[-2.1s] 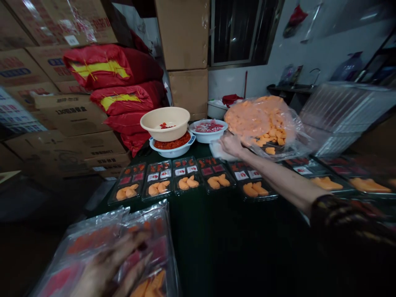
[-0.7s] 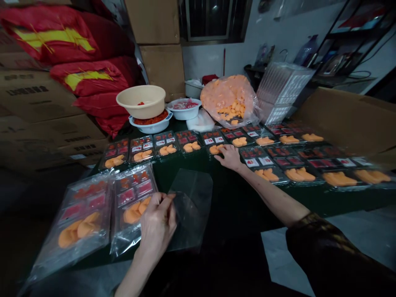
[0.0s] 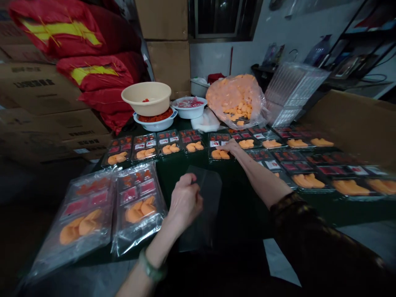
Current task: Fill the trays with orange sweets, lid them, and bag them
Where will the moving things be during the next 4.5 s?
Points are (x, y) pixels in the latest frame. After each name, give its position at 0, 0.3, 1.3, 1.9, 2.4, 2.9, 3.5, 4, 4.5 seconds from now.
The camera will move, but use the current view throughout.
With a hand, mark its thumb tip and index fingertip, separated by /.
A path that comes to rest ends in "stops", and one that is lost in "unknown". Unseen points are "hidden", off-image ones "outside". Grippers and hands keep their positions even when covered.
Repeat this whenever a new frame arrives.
clear sweets tray with white sachets: (224, 159) (226, 166) (263, 198) (242, 239) (247, 237) (246, 233) (249, 241) (252, 253) (242, 236)
clear plastic bag: (201, 206) (211, 205) (188, 175) (216, 181) (214, 176) (213, 178) (215, 181) (214, 187) (222, 184)
left hand: (195, 193)/(199, 196) (217, 189)/(218, 193) (182, 156)/(181, 153) (213, 172)/(205, 180) (215, 187)/(210, 192) (221, 191)/(215, 193) (217, 204)/(209, 210) (212, 208)/(207, 207) (210, 211)/(211, 212)

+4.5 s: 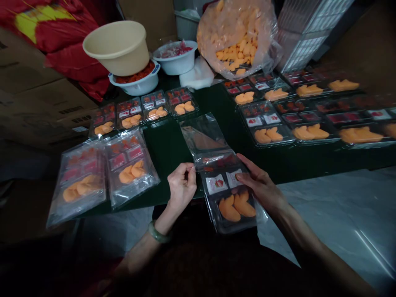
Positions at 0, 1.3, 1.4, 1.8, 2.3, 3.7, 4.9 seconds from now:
clear sweets tray with white sachets: (226, 188) (192, 146) (192, 146) (209, 156) (203, 144) (124, 166) (123, 159)
clear plastic bag: (206, 142) (189, 142) (189, 141) (207, 151) (202, 147) (126, 171) (125, 161)
left hand: (194, 169)/(195, 169) (181, 176)/(187, 174) (181, 176)/(186, 175) (193, 185)/(197, 191) (195, 187)/(200, 192) (118, 179)/(122, 171) (191, 105)/(185, 105)
right hand: (237, 175)/(237, 156) (201, 169)/(204, 151) (201, 171)/(204, 157) (219, 186)/(223, 177) (203, 164)/(208, 161) (154, 185)/(145, 168) (194, 79)/(199, 81)

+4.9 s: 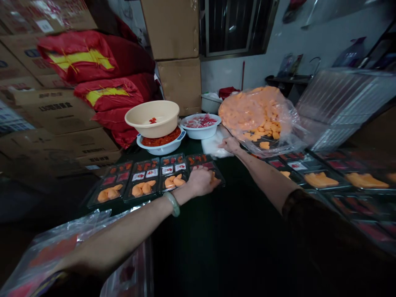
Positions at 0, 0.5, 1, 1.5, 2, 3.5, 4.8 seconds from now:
clear sweets tray with pink sachets: (205, 171) (206, 174) (235, 261) (238, 273) (238, 273) (238, 273) outside
clear plastic bag: (215, 146) (214, 145) (215, 146) (216, 213) (211, 222) (190, 223) hidden
left hand: (218, 180)/(209, 176) (214, 168)/(204, 157) (234, 209)/(220, 182) (207, 217)/(209, 219) (210, 265)/(211, 272) (223, 239)/(211, 250) unknown
right hand: (218, 146)/(223, 147) (223, 143)/(224, 144) (223, 146)/(223, 151) (243, 221)/(253, 193) (249, 238)/(244, 232) (247, 244)/(251, 247) outside/(286, 268)

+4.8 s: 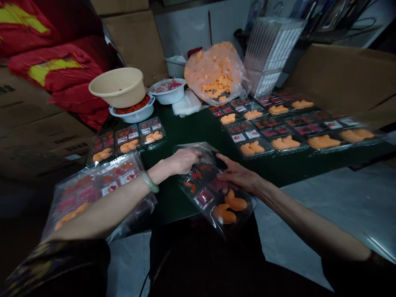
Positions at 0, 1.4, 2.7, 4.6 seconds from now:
clear sweets tray with pink sachets: (215, 194) (219, 179) (194, 150) (110, 172)
clear plastic bag: hidden (211, 154) (191, 145) (114, 176)
right hand: (217, 176)/(217, 156) (231, 165)/(232, 157) (200, 169)/(204, 162) (144, 181)/(136, 185)

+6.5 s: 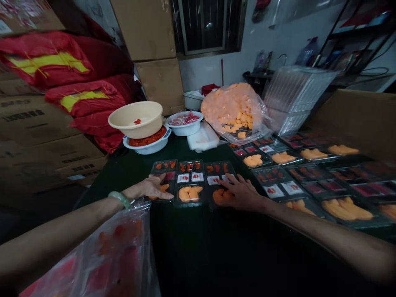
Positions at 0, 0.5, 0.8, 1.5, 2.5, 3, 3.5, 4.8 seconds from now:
clear sweets tray with white sachets: (222, 183) (226, 184) (226, 186) (225, 186) (223, 187) (225, 185) (236, 194) outside
clear plastic bag: hidden (204, 137) (205, 138) (204, 138) (204, 138) (226, 173) (219, 172) (248, 210)
left hand: (172, 196)/(166, 177) (197, 151)/(197, 148) (203, 149)/(201, 146) (199, 136)/(196, 140) (199, 132)/(197, 136) (216, 182)/(215, 189) (208, 174)/(207, 177) (261, 252)/(252, 254)
right hand: (220, 201)/(219, 182) (224, 174)/(221, 167) (239, 188)/(239, 178) (232, 179)/(233, 175) (231, 180)/(233, 174) (232, 182)/(236, 183) (240, 185)/(246, 185) outside/(300, 249)

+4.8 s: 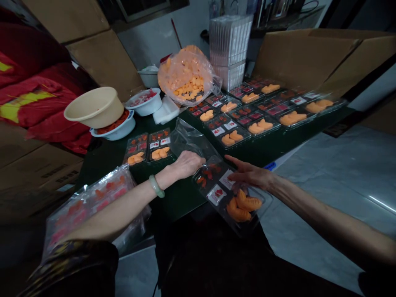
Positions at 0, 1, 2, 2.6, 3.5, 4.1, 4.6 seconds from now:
clear sweets tray with white sachets: (228, 191) (224, 188) (202, 161) (186, 157) (113, 168) (73, 203) (47, 226)
clear plastic bag: (191, 144) (206, 151) (199, 156) (186, 159) (117, 175) (75, 206) (47, 226)
left hand: (201, 165)/(199, 168) (192, 175)/(194, 178) (187, 178)/(188, 183) (186, 195)/(187, 199) (116, 189)/(114, 185) unknown
right hand: (229, 178)/(228, 157) (231, 176)/(229, 163) (206, 181)/(204, 171) (195, 176)/(199, 176) (156, 205)/(162, 215) (158, 177)/(155, 177) (172, 125)/(172, 125)

